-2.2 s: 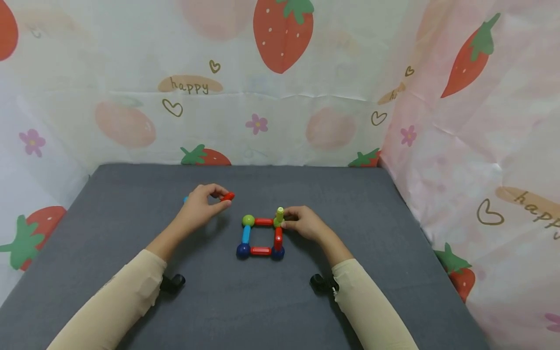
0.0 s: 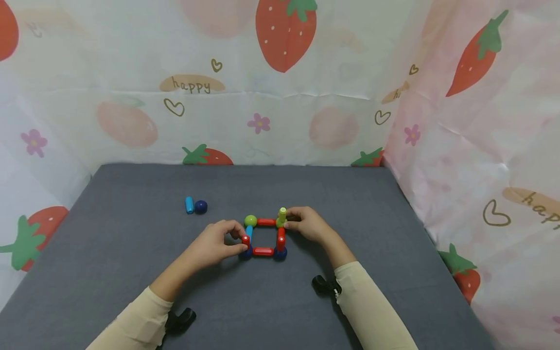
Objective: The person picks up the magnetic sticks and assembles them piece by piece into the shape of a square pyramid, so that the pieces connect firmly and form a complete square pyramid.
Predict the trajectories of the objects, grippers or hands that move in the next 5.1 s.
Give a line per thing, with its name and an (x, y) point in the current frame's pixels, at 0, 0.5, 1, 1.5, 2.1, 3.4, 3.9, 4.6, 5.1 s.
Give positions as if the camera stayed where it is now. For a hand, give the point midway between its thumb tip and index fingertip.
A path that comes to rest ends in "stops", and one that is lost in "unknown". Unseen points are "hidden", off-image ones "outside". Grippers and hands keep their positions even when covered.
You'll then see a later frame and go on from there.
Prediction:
red magnetic stick: (246, 242) (246, 244) (246, 244) (246, 244) (245, 244) (254, 249) (270, 249) (274, 241) (276, 241)
left hand: (246, 239) (245, 240) (238, 226) (248, 214) (251, 218) (244, 225) (240, 238) stops
right hand: (278, 218) (275, 217) (275, 217) (275, 218) (278, 217) (280, 236) (276, 223) (270, 216) (269, 216)

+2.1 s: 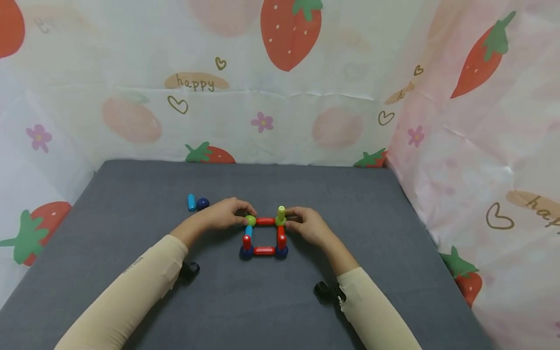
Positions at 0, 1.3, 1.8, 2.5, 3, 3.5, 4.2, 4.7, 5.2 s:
red magnetic stick: (247, 242) (256, 248) (271, 248) (276, 240) stops
left hand: (253, 217) (246, 224) (242, 237) (242, 241) (239, 239) (212, 205) (193, 192) (194, 195) (191, 199)
right hand: (280, 216) (281, 235) (278, 222) (272, 215) stops

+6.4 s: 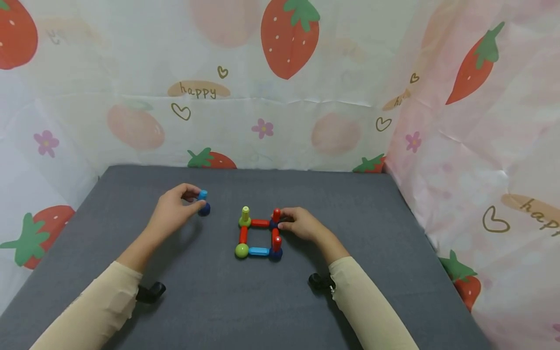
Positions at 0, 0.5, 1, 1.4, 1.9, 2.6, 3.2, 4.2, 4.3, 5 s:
red magnetic stick: (277, 244) (277, 244) (277, 244) (277, 244) (277, 244) (277, 244) (280, 246) (272, 244) (271, 244) (266, 244)
light blue magnetic stick: (202, 195) (223, 212) (238, 230) (240, 236) (243, 240) (245, 242) (246, 245) stops
left hand: (206, 197) (226, 213) (239, 228) (242, 233) (244, 237) (246, 239) (247, 242) (247, 243) stops
right hand: (272, 218) (272, 218) (272, 218) (272, 218) (272, 218) (284, 218) (277, 240) (267, 240) (266, 239) (261, 240)

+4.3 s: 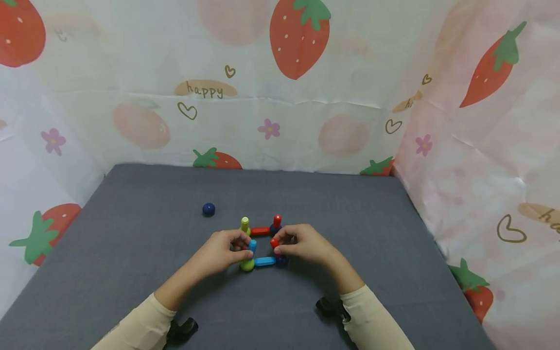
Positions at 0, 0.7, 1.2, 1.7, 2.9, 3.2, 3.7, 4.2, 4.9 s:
left hand: (252, 245) (252, 249) (253, 248) (252, 248) (252, 248) (252, 247) (250, 244) (239, 225) (247, 221)
right hand: (271, 242) (266, 243) (265, 243) (264, 243) (264, 242) (264, 242) (272, 235) (279, 218) (271, 220)

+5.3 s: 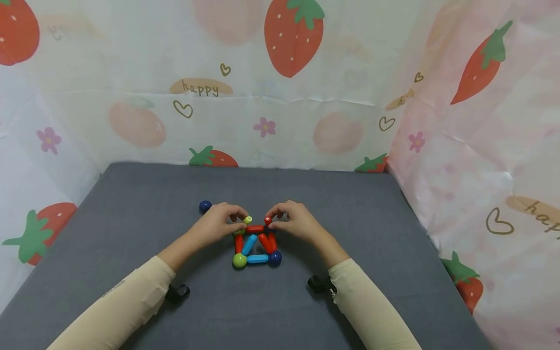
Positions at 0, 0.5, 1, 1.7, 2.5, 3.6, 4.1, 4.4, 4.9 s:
left hand: (248, 220) (249, 223) (250, 226) (252, 227) (250, 228) (250, 227) (242, 220) (230, 208) (213, 195)
right hand: (266, 219) (263, 221) (260, 224) (260, 227) (260, 228) (273, 250) stops

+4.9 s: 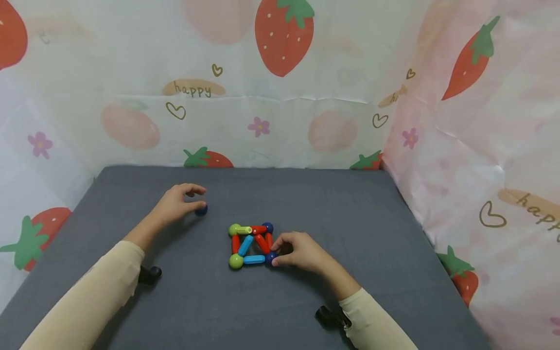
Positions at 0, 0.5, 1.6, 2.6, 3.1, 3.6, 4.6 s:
dark blue magnetic ball: (201, 208) (201, 207) (208, 197) (249, 224) (251, 229) stops
left hand: (208, 196) (210, 203) (214, 196) (252, 221) (254, 226) stops
right hand: (269, 252) (269, 251) (269, 251) (269, 251) (269, 251) (263, 242) (258, 239)

